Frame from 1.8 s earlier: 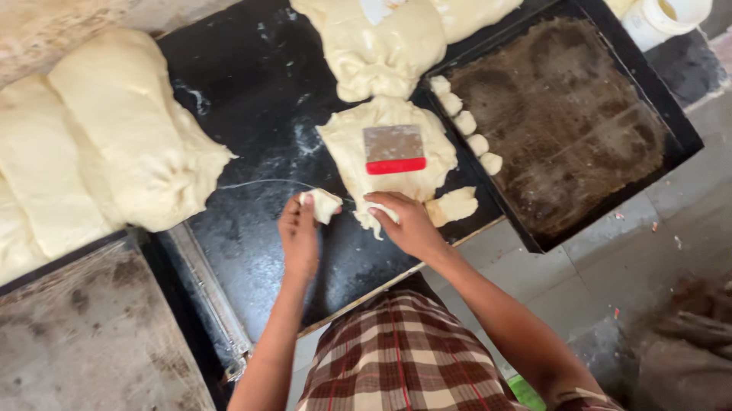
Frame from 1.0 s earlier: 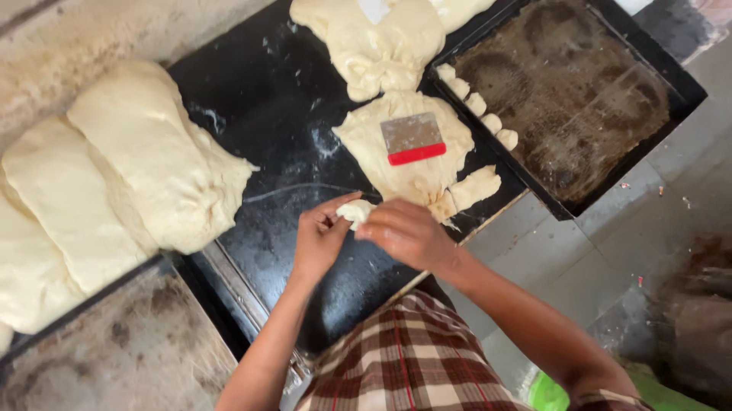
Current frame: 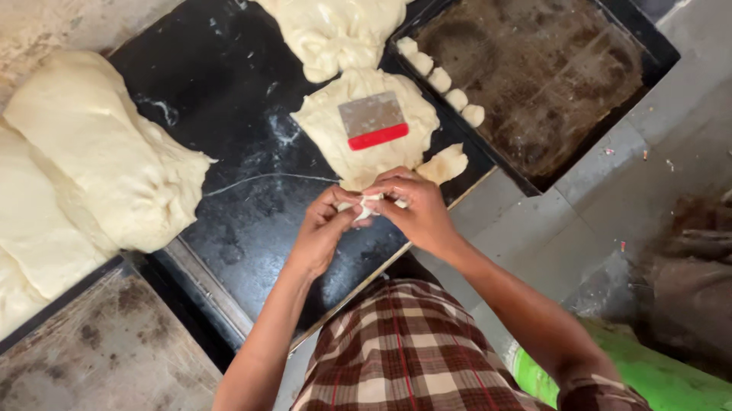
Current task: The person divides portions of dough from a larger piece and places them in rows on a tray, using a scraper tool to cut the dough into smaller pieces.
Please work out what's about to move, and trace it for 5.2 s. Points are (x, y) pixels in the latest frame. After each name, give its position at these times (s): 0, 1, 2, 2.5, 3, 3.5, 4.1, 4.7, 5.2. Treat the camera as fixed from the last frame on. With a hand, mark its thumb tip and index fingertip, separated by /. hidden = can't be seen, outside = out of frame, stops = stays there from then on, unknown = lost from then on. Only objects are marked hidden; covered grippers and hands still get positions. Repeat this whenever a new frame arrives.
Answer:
small dough ball: (366, 205) (504, 127) (491, 131) stops
small dough ball: hidden (429, 182) (305, 202) (331, 208) (321, 211) (320, 220) (365, 197) (426, 181) (507, 148)
left hand: (359, 208)/(360, 199) (467, 168)/(462, 137) (296, 210)/(297, 196) (311, 207)/(325, 197) (310, 226)/(317, 201) (309, 218)/(305, 209) (360, 201)/(361, 176) (448, 181)/(436, 148) (416, 150)/(393, 113)
right hand: (372, 206)/(367, 190) (536, 119)/(536, 100) (362, 210)/(352, 193) (355, 254)/(347, 239) (323, 249)/(312, 218) (327, 265)/(323, 257) (376, 231)/(377, 213) (463, 196)/(465, 163) (538, 144)/(532, 132)

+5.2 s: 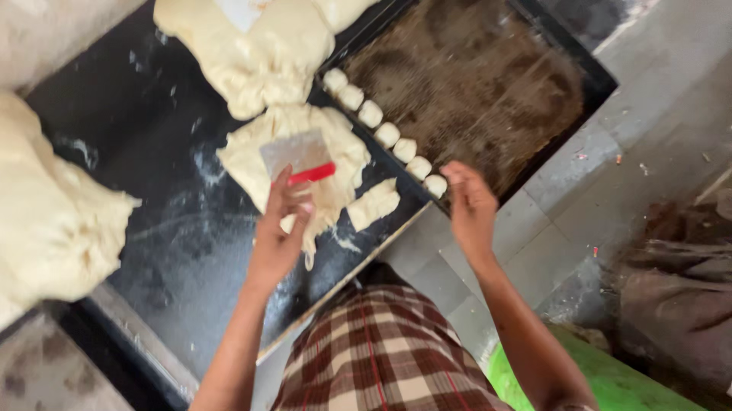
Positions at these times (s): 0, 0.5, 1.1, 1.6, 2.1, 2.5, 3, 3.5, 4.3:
small dough ball: hidden (307, 234) (244, 258) (215, 239) (254, 253) (229, 213) (323, 222) (462, 185) (449, 200)
left hand: (309, 205)/(285, 167) (293, 250)/(280, 208) (234, 285)/(229, 260) (210, 263)/(204, 245) (238, 267)/(247, 239) (222, 221)/(217, 199) (315, 240)/(330, 208) (353, 226)/(340, 160) (298, 276)/(290, 213)
right hand: (451, 182)/(447, 169) (310, 218)/(299, 206) (249, 264)/(241, 242) (249, 297)/(251, 252) (257, 285)/(241, 277) (264, 292)/(256, 272) (325, 231)/(322, 203) (463, 189)/(463, 169) (374, 198)/(360, 184)

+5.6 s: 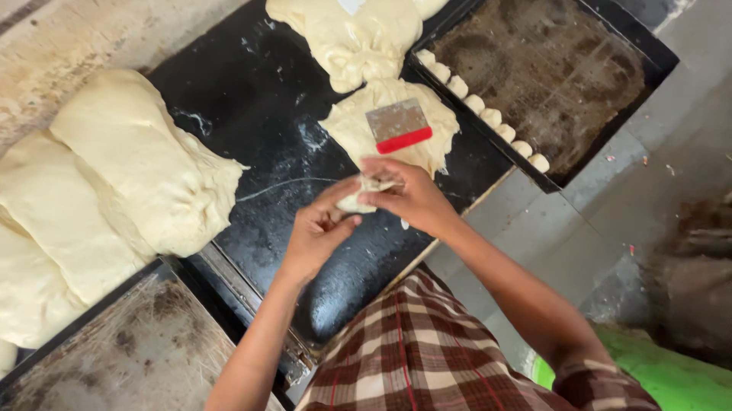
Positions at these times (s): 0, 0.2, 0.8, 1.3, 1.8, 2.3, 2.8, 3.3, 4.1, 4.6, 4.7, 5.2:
red-handled dough scraper: (399, 126) (399, 126) (399, 126) (399, 126) (399, 126) (399, 126) (386, 127) (339, 74) (353, 119) (380, 95) (351, 82) (334, 80)
small dough ball: (360, 198) (357, 206) (376, 203) (438, 183) (590, 166) (552, 173) stops
long dough strip: hidden hidden hidden hidden hidden hidden hidden hidden hidden hidden (342, 137) (341, 235)
left hand: (355, 223)/(358, 188) (352, 214)/(346, 210) (374, 206)/(366, 198) (444, 204)/(451, 165) (517, 171)/(484, 117) (372, 199)/(361, 176) (386, 212)/(376, 191) (377, 202)/(376, 191) (377, 209)/(369, 194) (344, 124)/(312, 111) (346, 125)/(323, 119) (324, 237)/(309, 214)
right hand: (366, 204)/(363, 178) (361, 227)/(360, 215) (389, 220)/(385, 210) (450, 180)/(448, 157) (607, 163)/(612, 149) (471, 190)/(463, 178) (409, 147)/(389, 129) (343, 74)/(345, 47) (357, 121)/(357, 115) (393, 74)/(422, 36) (369, 103)/(384, 53) (372, 239)/(351, 201)

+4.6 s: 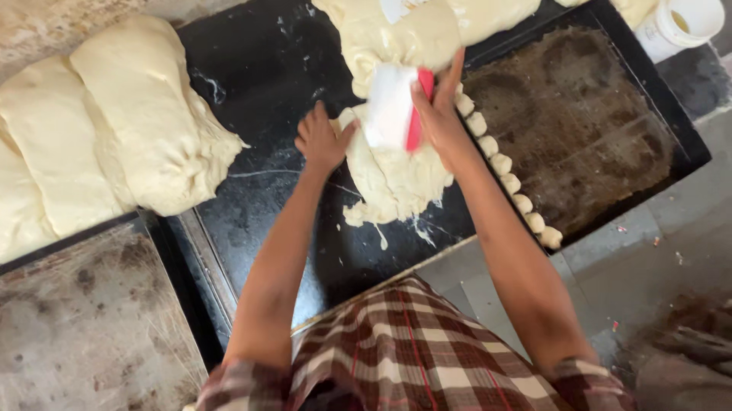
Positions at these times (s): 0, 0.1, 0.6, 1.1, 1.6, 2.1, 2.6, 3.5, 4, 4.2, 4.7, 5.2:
red-handled dough scraper: (398, 108) (373, 88) (357, 81) (357, 81) (357, 81) (357, 81) (357, 81) (290, 184) (327, 210) (342, 198) (390, 224) (432, 209)
long dough strip: hidden (350, 139) (329, 234) (387, 219) (388, 216) (380, 211) (370, 215) (403, 224) (392, 220) stops
small dough ball: hidden hidden hidden hidden hidden hidden hidden hidden (269, 231) (251, 227) (284, 245) (328, 216)
left hand: (355, 128)/(327, 106) (357, 129)/(336, 116) (306, 237)/(297, 210) (373, 249)/(370, 216) (368, 234)/(351, 227) (303, 232)/(294, 213) (261, 238)/(263, 224) (284, 235)/(279, 224) (272, 245)/(269, 228) (238, 227)/(245, 222) (281, 241)/(275, 206) (306, 205)/(324, 193)
right hand: (414, 94)/(453, 63) (383, 116)/(411, 70) (353, 251)/(341, 209) (427, 232)/(428, 216) (392, 257)/(409, 219) (324, 290)/(328, 229) (291, 267)/(282, 222) (291, 199)/(305, 176) (328, 211)/(343, 187) (342, 213)/(358, 189) (393, 219)/(415, 197) (437, 201)/(457, 178)

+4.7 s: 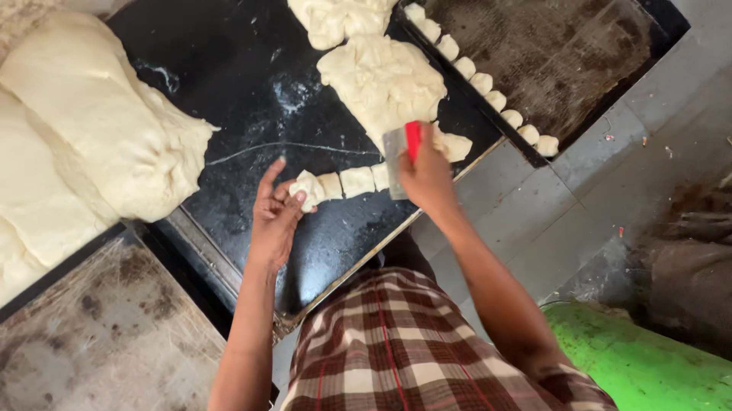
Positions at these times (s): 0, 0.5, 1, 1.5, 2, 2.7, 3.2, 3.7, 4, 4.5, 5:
red-handled dough scraper: (401, 155) (435, 137) (462, 121) (396, 75) stops
small dough ball: (307, 191) (336, 161) (365, 118) (388, 116) (418, 100) (447, 95) outside outside stops
small dough ball: (357, 182) (357, 182) (357, 182) (357, 182) (357, 182) (357, 182) (357, 182) (364, 171) (345, 129) (350, 152) (387, 154)
left hand: (300, 194)/(285, 162) (316, 152)/(330, 139) (363, 130)/(359, 105) (385, 128)/(384, 99) (419, 116)/(422, 84) (451, 107)/(460, 78) (427, 60)/(394, 29) (367, 196)/(367, 172) (344, 135)/(334, 125) (346, 147)/(350, 144) (380, 156)/(388, 140)
right hand: (403, 151)/(420, 124) (440, 126)/(455, 98) (460, 105)/(471, 86) (416, 125)/(404, 116) (436, 100)/(425, 80) (468, 78)/(440, 65) outside (450, 23)/(443, 13) (436, 110)/(432, 107) (418, 142)/(416, 130) (392, 176)/(391, 150)

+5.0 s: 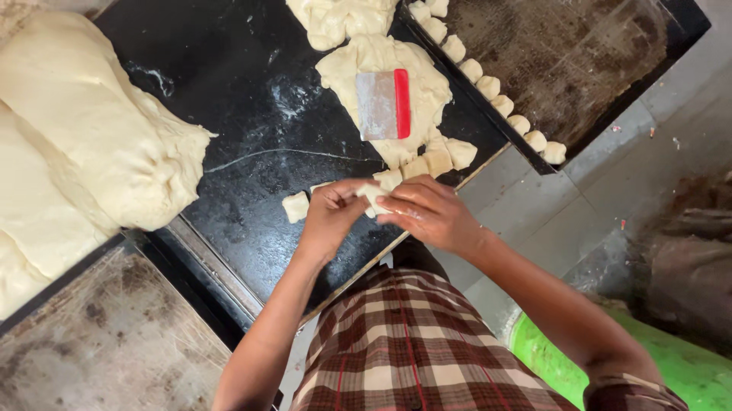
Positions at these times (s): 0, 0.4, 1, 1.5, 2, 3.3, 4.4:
small dough ball: (373, 198) (392, 181) (420, 165) (491, 15) (452, 17) stops
small dough ball: hidden hidden hidden hidden (387, 197) (354, 189) (394, 170)
left hand: (368, 196)/(376, 177) (380, 195)/(391, 175) (413, 169)/(426, 140) (439, 143)/(383, 89) (395, 200)/(385, 191) (349, 201)/(349, 165) (397, 172)/(393, 158)
right hand: (378, 224)/(375, 200) (393, 187)/(386, 161) (424, 159)/(418, 129) (502, 39)/(500, 10) (439, 73)/(433, 81) (362, 187)/(353, 167) (416, 175)/(407, 139)

